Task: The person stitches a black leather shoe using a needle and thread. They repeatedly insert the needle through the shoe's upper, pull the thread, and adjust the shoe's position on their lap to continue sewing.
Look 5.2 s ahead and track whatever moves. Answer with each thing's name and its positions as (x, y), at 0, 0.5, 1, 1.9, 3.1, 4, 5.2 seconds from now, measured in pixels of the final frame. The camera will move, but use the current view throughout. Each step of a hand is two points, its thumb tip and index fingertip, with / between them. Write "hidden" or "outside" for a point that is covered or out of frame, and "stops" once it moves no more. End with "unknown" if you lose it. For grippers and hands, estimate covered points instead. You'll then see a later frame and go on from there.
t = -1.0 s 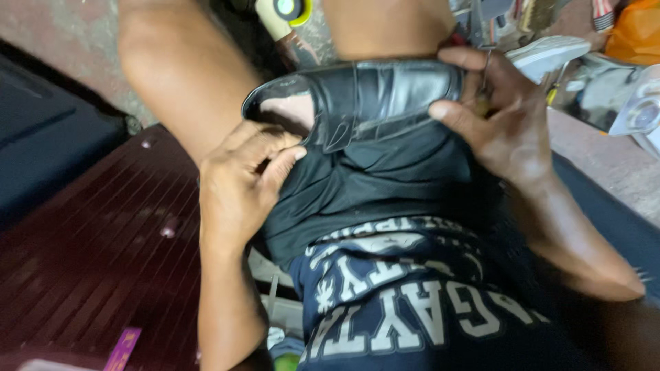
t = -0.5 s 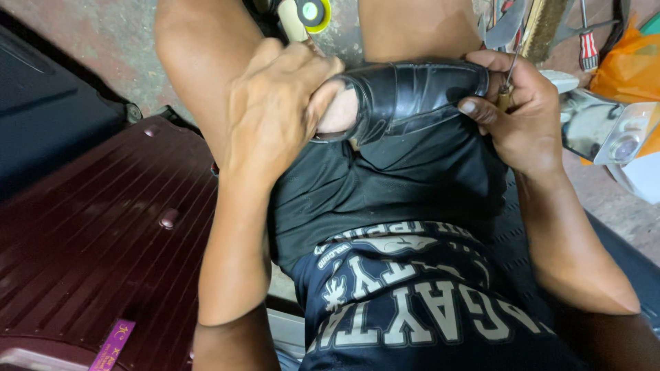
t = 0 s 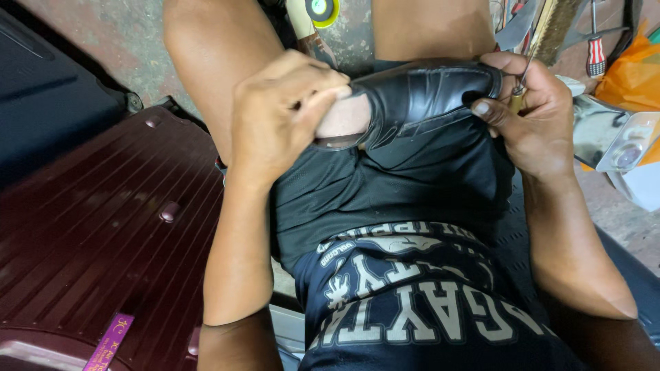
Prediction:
black leather shoe: (397, 101) (408, 91) (401, 91) (398, 100) (397, 103) (393, 101) (378, 94)
wooden-handled stitching awl: (519, 90) (529, 82) (526, 84) (514, 108) (519, 108) (496, 98) (548, 81)
black thread: hidden hidden hidden (244, 97) (265, 97) (258, 92) (277, 86)
left hand: (335, 88)/(336, 80) (314, 135)/(291, 94) (223, 139)/(203, 175) (355, 114)/(322, 129) (326, 112)/(305, 143) (343, 125)/(321, 137) (492, 138)/(513, 44)
right hand: (464, 99)/(481, 60) (488, 79)/(498, 49) (476, 92)/(492, 57) (463, 116)/(489, 74) (463, 122)/(505, 51) (443, 118)/(466, 70) (564, 62)/(539, 93)

